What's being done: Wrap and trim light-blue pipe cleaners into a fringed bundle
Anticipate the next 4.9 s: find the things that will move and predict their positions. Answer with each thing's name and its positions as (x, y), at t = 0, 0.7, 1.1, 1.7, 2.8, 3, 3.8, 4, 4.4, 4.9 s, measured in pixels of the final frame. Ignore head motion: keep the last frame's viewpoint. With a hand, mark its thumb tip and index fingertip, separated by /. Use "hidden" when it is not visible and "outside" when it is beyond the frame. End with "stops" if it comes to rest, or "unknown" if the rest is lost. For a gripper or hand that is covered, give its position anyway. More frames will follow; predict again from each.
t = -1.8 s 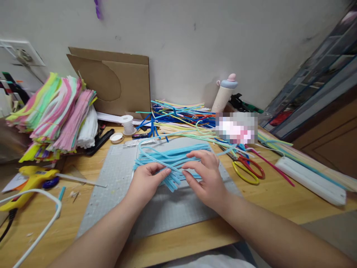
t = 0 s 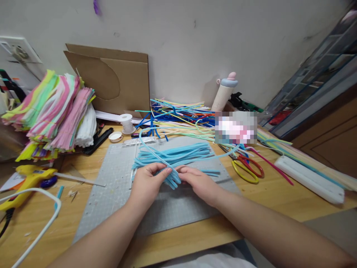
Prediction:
light-blue fringed pipe cleaner bundle: (173, 177) (172, 182) (173, 181) (171, 184) (170, 195) (170, 193) (176, 179) (179, 185) stops
left hand: (172, 169)/(170, 170) (174, 175)/(174, 178) (174, 182)/(173, 181) (170, 168)/(167, 167) (173, 182)/(170, 177) (172, 174)/(171, 174) (175, 172)/(172, 172) (179, 176)/(176, 175) (177, 175)/(174, 175) (178, 179)/(176, 180)
right hand: (177, 174)/(175, 179) (169, 183)/(172, 190) (173, 182)/(172, 191) (170, 191)/(176, 199) (177, 202)/(175, 213) (177, 198)/(175, 208) (181, 168)/(179, 183) (180, 172)/(178, 170) (180, 176)/(180, 175) (179, 175)/(181, 177)

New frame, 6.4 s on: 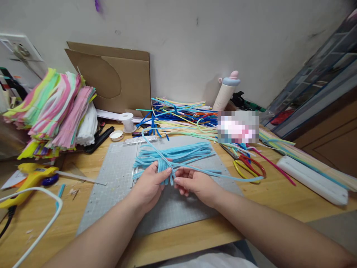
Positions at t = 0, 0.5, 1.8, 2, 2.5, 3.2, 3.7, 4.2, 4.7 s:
light-blue fringed pipe cleaner bundle: (166, 170) (165, 169) (166, 167) (166, 167) (169, 173) (176, 183) (175, 181) stops
left hand: (175, 168)/(173, 162) (175, 164)/(174, 161) (178, 169)/(176, 173) (177, 168)/(176, 173) (178, 174)/(178, 176) (186, 188)/(185, 193) (183, 182)/(184, 188) (183, 184)/(186, 187) (182, 187)/(186, 189)
right hand: (173, 179)/(176, 178) (169, 180)/(172, 185) (170, 180)/(175, 187) (169, 180)/(176, 186) (195, 158)/(190, 152) (189, 173)/(181, 174) (192, 168)/(180, 173) (189, 175)/(184, 177) (186, 178)/(181, 178)

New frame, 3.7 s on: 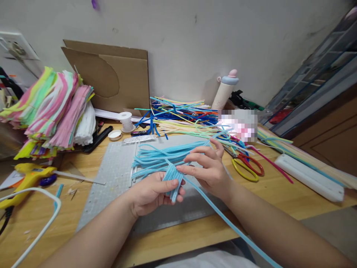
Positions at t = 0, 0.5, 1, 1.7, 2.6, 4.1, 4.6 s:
light-blue fringed pipe cleaner bundle: (173, 179) (171, 179) (172, 181) (165, 169) (164, 166) (173, 176) (178, 181)
left hand: (181, 181)/(183, 186) (181, 183)/(184, 185) (180, 185)/(184, 188) (176, 171)/(177, 171) (177, 167)/(186, 170) (187, 179)/(187, 185) (171, 172)/(176, 171)
right hand: (190, 167)/(178, 171) (187, 174)/(182, 176) (184, 177)/(179, 176) (188, 165)/(184, 155) (170, 179)/(176, 192) (178, 171)/(182, 178) (177, 172)/(183, 176)

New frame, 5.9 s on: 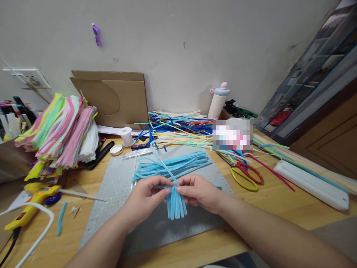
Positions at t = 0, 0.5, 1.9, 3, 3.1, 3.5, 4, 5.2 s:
light-blue fringed pipe cleaner bundle: (176, 200) (175, 203) (167, 191) (162, 185) stops
left hand: (171, 190)/(174, 188) (175, 190)/(175, 191) (176, 190)/(173, 189) (169, 180)/(172, 178) (169, 179)/(172, 176) (169, 178)/(175, 175) (171, 181)/(175, 176) (173, 181)/(177, 177)
right hand: (176, 189)/(178, 194) (174, 190)/(178, 196) (176, 190)/(177, 188) (166, 193)/(169, 205) (166, 193)/(169, 205) (164, 193)/(168, 200) (166, 196)/(170, 205) (167, 195)/(169, 197)

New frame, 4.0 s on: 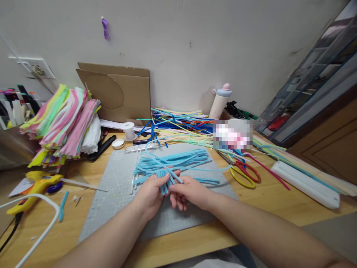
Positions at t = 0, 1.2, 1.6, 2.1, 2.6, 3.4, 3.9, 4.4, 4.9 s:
light-blue fringed pipe cleaner bundle: (164, 180) (163, 179) (162, 177) (161, 176) (162, 176) (159, 175) (169, 185) (163, 182) (155, 163)
left hand: (173, 173)/(177, 170) (174, 174)/(179, 170) (172, 173)/(173, 168) (171, 171)/(171, 168) (169, 171)/(171, 167) (169, 172)/(171, 167) (180, 188)/(183, 187) (175, 188)/(180, 186) (171, 170)/(180, 171)
right hand: (167, 188)/(171, 196) (168, 187)/(170, 189) (167, 185)/(172, 187) (171, 178)/(173, 185) (166, 182)/(171, 192) (180, 175)/(177, 161) (183, 179)/(173, 176) (177, 177)/(168, 177) (172, 156)/(157, 152)

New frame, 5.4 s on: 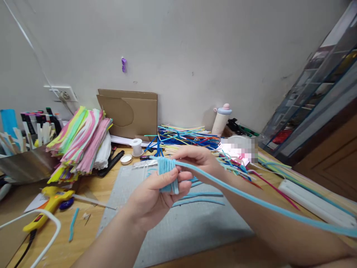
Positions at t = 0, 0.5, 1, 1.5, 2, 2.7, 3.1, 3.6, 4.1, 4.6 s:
light-blue fringed pipe cleaner bundle: (168, 174) (170, 196) (172, 196) (170, 195) (170, 195) (170, 196) (170, 197) (173, 198) (175, 201) (173, 199)
left hand: (178, 171)/(180, 171) (179, 196)/(180, 193) (183, 196)/(182, 195) (184, 195)/(182, 189) (183, 196)/(177, 200) (183, 197)/(175, 198) (181, 197)/(173, 199) (175, 189)/(172, 184) (177, 194)/(178, 192) (172, 186)/(170, 188)
right hand: (176, 166)/(171, 164) (181, 193)/(173, 186) (179, 191)/(179, 187) (179, 193)/(179, 191) (180, 194)/(179, 192) (178, 196)/(179, 193) (178, 196)/(181, 195) (179, 191)/(182, 190) (178, 193)/(177, 193) (178, 195)/(179, 195)

